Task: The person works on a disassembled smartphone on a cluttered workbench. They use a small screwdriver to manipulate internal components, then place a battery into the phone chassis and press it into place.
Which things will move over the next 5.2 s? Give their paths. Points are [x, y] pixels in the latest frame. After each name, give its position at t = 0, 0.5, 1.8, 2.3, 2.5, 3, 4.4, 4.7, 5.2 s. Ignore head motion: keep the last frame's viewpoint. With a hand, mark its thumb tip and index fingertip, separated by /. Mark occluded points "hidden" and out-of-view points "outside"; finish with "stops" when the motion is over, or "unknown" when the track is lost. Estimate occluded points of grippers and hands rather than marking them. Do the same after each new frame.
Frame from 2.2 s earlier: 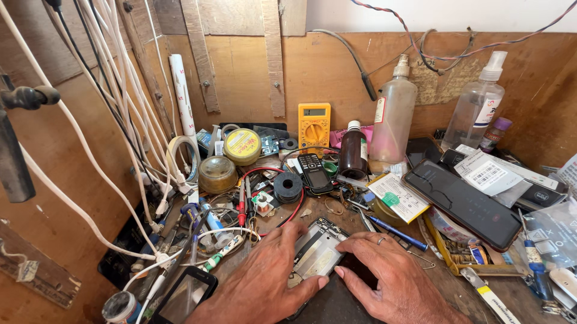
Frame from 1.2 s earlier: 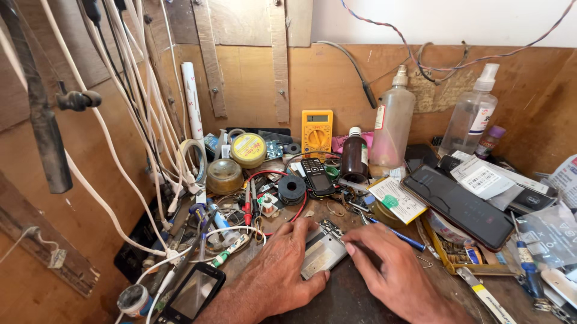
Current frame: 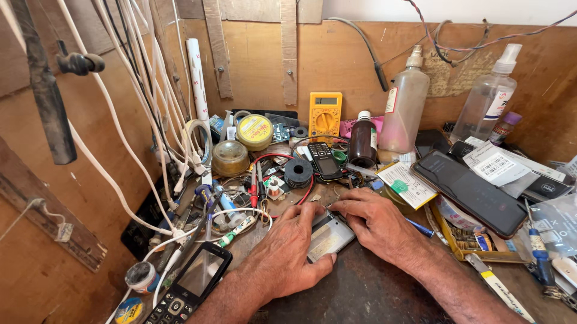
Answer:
opened smartphone chassis: [325, 238] [326, 241] [339, 243] [341, 248] [338, 242] [336, 240] [339, 251] stops
left hand: [329, 259]/[314, 213] [330, 258]/[316, 217] [337, 266]/[326, 225] [345, 271]/[329, 221] [344, 266]/[326, 215] [341, 262]/[314, 195] [320, 235]/[317, 234] [324, 244]/[314, 234] [318, 242]/[314, 233]
right hand: [346, 217]/[336, 206] [343, 214]/[333, 206] [393, 191]/[387, 182] [386, 208]/[381, 196] [382, 205]/[376, 192] [370, 205]/[369, 194] [371, 204]/[359, 203] stops

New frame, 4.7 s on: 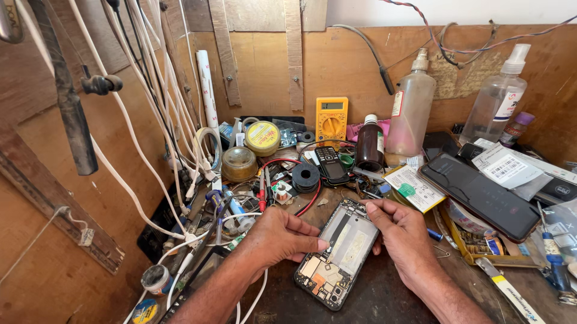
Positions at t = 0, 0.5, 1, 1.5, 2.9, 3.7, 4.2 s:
opened smartphone chassis: [338, 254] [337, 254] [337, 254] [336, 254] [333, 236] [345, 227] [345, 224]
left hand: [323, 247]/[315, 237] [318, 245]/[315, 236] [315, 230]/[315, 241] [312, 238]/[315, 235] [311, 198]/[305, 189] [327, 189]/[324, 182] [325, 185]/[323, 179]
right hand: [369, 208]/[359, 206] [368, 208]/[358, 207] [368, 208]/[358, 207] [367, 207]/[357, 207] [368, 202]/[371, 202] [354, 196]/[356, 196] [345, 195]/[347, 202]

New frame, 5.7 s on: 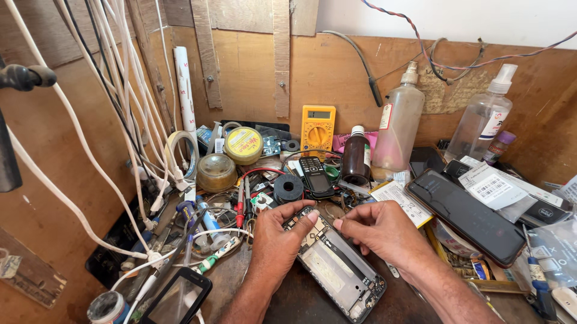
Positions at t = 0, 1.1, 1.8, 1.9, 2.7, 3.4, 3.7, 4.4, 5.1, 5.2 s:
opened smartphone chassis: [335, 265] [337, 274] [337, 275] [336, 276] [335, 278] [335, 282] [335, 282] stops
left hand: [315, 216]/[315, 206] [326, 227]/[317, 212] [325, 236]/[316, 215] [325, 237]/[315, 214] [323, 239]/[314, 215] [324, 242]/[315, 217] [324, 244]/[315, 219] stops
right hand: [337, 225]/[340, 234] [338, 236]/[340, 244] [338, 238]/[339, 244] [337, 238]/[339, 243] [353, 256]/[352, 260] [367, 276]/[373, 283] [372, 283]/[377, 289] [376, 291]/[380, 295] [380, 296]/[385, 303] [380, 296]/[383, 301]

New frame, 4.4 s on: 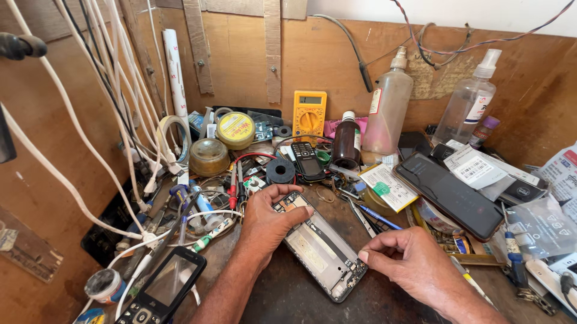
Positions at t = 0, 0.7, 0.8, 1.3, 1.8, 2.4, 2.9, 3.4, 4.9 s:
opened smartphone chassis: [321, 247] [321, 249] [321, 250] [324, 254] [324, 257] [329, 263] [353, 289] [366, 300] [334, 267]
left hand: [309, 212]/[301, 191] [311, 214]/[303, 193] [311, 214]/[302, 194] [313, 218]/[305, 195] [311, 208]/[308, 197] [302, 195]/[307, 203] [318, 218]/[313, 212] [354, 285]/[339, 246] [312, 306]/[318, 232]
right hand: [358, 253]/[362, 258] [361, 257]/[365, 264] [360, 257]/[364, 262] [369, 259]/[368, 262] [362, 272]/[373, 240] [331, 307]/[365, 232] outside/[395, 247] outside/[399, 254] [368, 283]/[386, 235]

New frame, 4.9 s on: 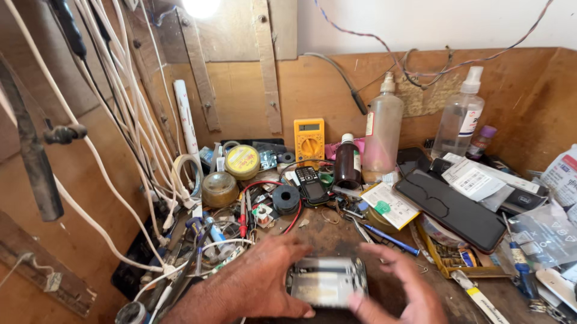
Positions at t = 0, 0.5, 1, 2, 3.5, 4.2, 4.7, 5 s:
opened smartphone chassis: [323, 282] [294, 229] [310, 262] [312, 261] [284, 271] stops
small blue screwdriver: [389, 238] [389, 238] [389, 238] [389, 238] [389, 238] [389, 238] [370, 230] [376, 232]
left hand: [304, 316]/[309, 251] [295, 268]/[269, 224] [312, 299]/[281, 249] [326, 282]/[292, 236] [356, 210]/[352, 214] [326, 216]/[322, 217] [343, 245]/[341, 243] [327, 233]/[331, 225]
right hand: [357, 294]/[371, 249] [356, 284]/[358, 275] [350, 259]/[356, 251] [377, 242]/[386, 245] [427, 228]/[432, 226] [373, 241]/[375, 237] [368, 238]/[371, 234] [382, 238]/[385, 236]

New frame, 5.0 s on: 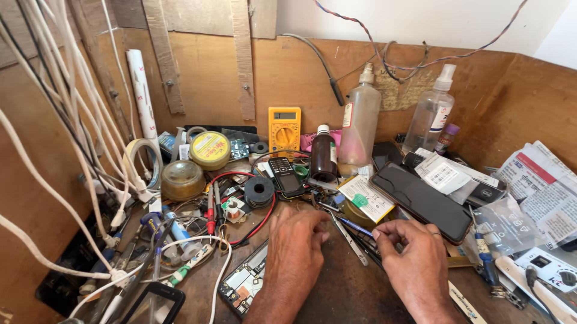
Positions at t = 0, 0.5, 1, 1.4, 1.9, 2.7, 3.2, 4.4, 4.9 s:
small blue screwdriver: [362, 229] [363, 230] [375, 237] [382, 216] [381, 198] [360, 188] [360, 192] [355, 197] [358, 203]
left hand: [322, 233]/[326, 224] [328, 242]/[333, 210] [332, 236]/[340, 215] [330, 211]/[309, 192] [321, 204]/[304, 197] [305, 195]/[290, 193] [303, 192]/[291, 191] [306, 193]/[291, 190] [309, 195]/[293, 192]
right hand: [378, 237]/[381, 235] [375, 237]/[382, 231] [391, 248]/[399, 242] [401, 226]/[408, 222] [391, 203]/[395, 195] [358, 185]/[375, 165] [358, 190]/[374, 170] [352, 195]/[367, 176] [351, 201]/[369, 186]

